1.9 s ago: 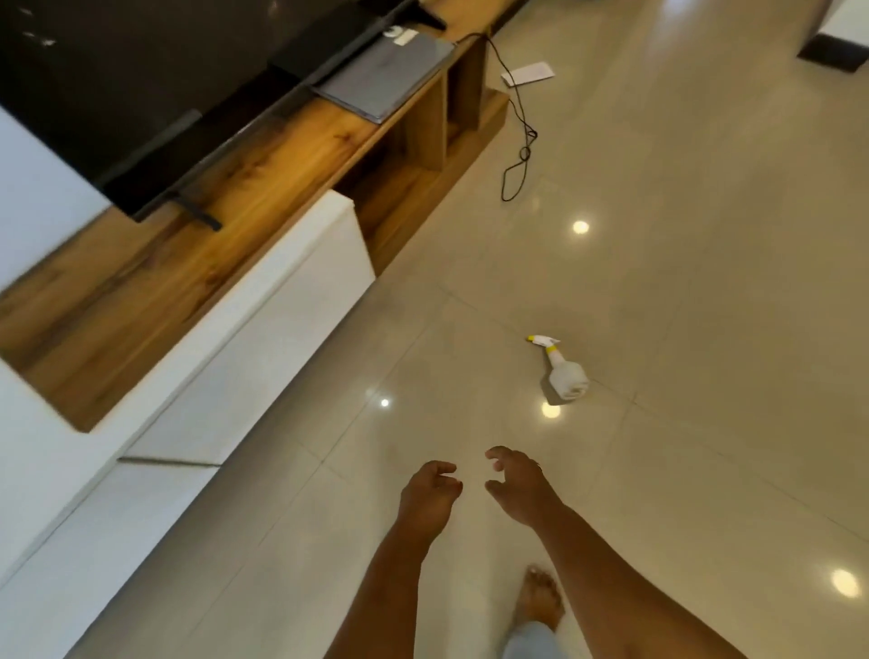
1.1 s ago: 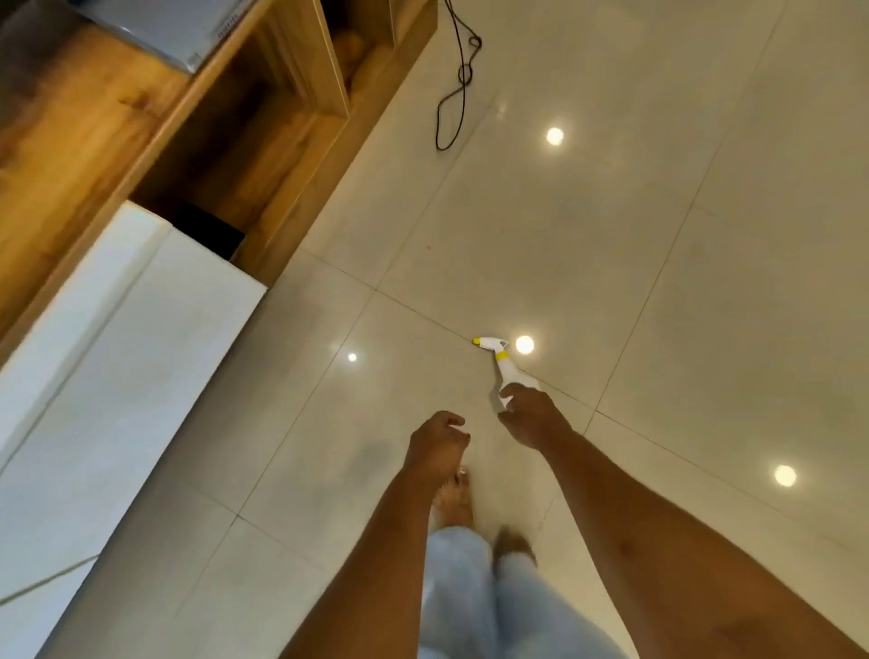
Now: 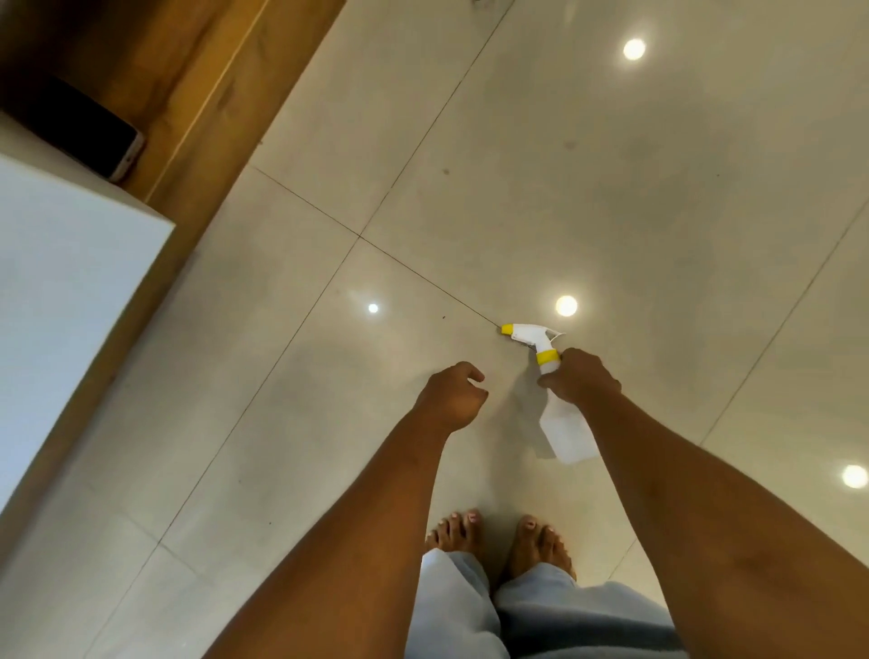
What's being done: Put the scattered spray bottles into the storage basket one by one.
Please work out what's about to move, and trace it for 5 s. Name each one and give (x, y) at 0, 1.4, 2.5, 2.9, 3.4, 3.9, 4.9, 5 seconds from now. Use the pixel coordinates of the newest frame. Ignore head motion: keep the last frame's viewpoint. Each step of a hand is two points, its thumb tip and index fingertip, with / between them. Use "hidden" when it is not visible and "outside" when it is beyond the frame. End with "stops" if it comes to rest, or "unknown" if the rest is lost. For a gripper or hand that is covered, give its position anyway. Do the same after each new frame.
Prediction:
white spray bottle with yellow nozzle: (561, 405) hidden hidden hidden hidden hidden outside outside

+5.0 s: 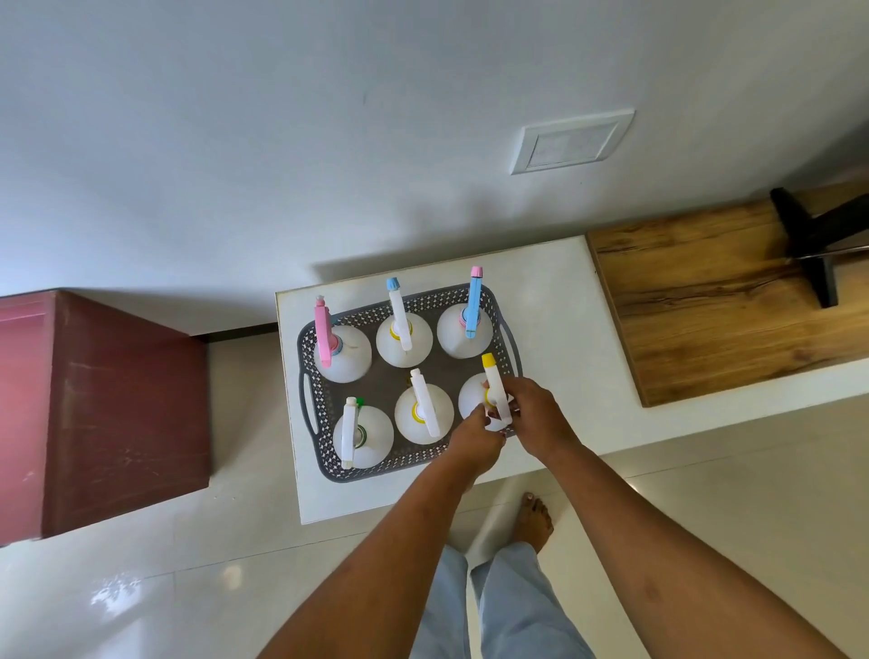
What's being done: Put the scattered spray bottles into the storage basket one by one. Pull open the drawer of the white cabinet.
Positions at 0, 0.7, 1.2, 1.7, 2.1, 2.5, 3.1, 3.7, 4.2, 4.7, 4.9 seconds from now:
white cabinet drawer: (457, 483) (457, 483) (457, 483) (457, 483) (457, 483) (457, 483) (457, 483) (493, 474) (484, 474) (492, 478) (494, 487)
left hand: (511, 429)/(507, 407) (482, 394)/(466, 357) (477, 369)/(450, 336) (465, 364)/(446, 330) (466, 403)/(451, 359) (428, 525)/(430, 484) (348, 636)/(333, 598) (321, 567)/(310, 517) (319, 560)/(309, 507) (330, 558)/(312, 521) (347, 569)/(306, 544)
right hand: (489, 406)/(491, 381) (465, 312)/(479, 290) (458, 314)/(470, 292) (453, 322)/(472, 291) (466, 334)/(488, 310) (536, 399)/(550, 386) (506, 573)/(514, 544) (437, 521)/(458, 484) (432, 518)/(439, 489) (432, 540)/(438, 492) (445, 564)/(441, 514)

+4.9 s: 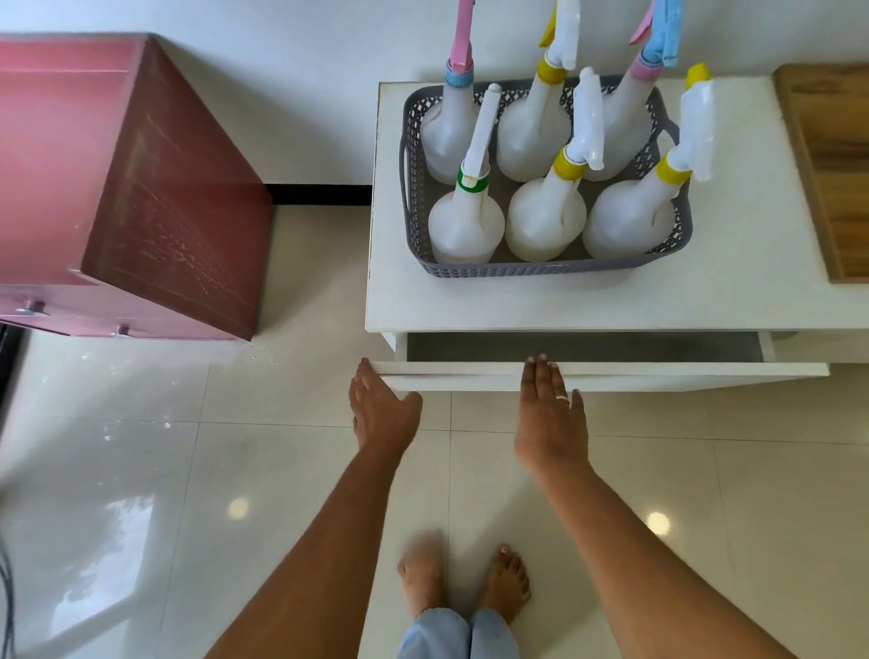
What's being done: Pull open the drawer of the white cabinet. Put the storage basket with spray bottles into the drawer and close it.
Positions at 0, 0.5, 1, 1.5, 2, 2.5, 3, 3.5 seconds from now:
white cabinet drawer: (592, 364) (588, 389) (598, 426) (604, 463) (602, 480) stops
left hand: (409, 395)/(364, 359) (473, 492)/(468, 414) (482, 573)/(470, 486) outside/(472, 565) outside/(471, 609) outside/(471, 613) (401, 379)/(393, 353) (417, 167)/(417, 175)
right hand: (531, 416)/(539, 353) (542, 460)/(537, 401) (554, 536)/(539, 471) (564, 617)/(544, 546) outside/(547, 588) outside/(549, 610) (593, 465)/(581, 436) (703, 196)/(703, 186)

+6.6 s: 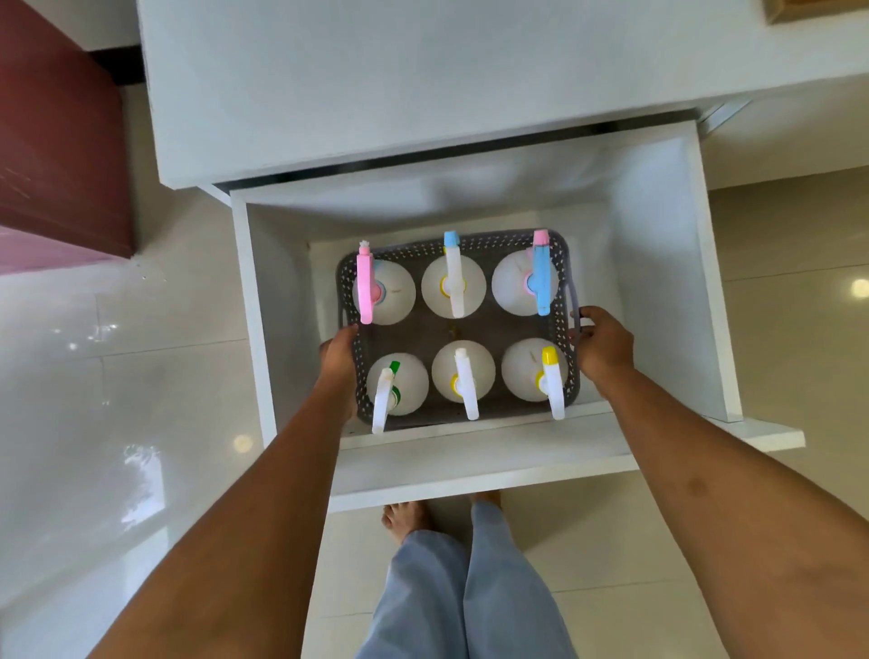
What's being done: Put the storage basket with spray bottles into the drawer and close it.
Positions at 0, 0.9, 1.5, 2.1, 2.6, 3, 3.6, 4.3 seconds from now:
white cabinet drawer: (489, 315) (489, 315) (490, 331) (486, 331) (480, 264) (479, 206) (467, 151) (449, 140)
left hand: (356, 317)/(360, 334) (358, 339)/(353, 348) (310, 494)/(294, 516) (299, 465)/(347, 495) (287, 365)/(335, 412) (290, 236)/(322, 306) (303, 98)/(310, 148) (319, 80)/(334, 129)
right hand: (579, 333)/(573, 316) (572, 342)/(568, 312) (558, 448)/(577, 404) (575, 422)/(573, 468) (568, 326)/(555, 376) (560, 224)/(541, 283) (555, 83)/(525, 144) (553, 56)/(520, 119)

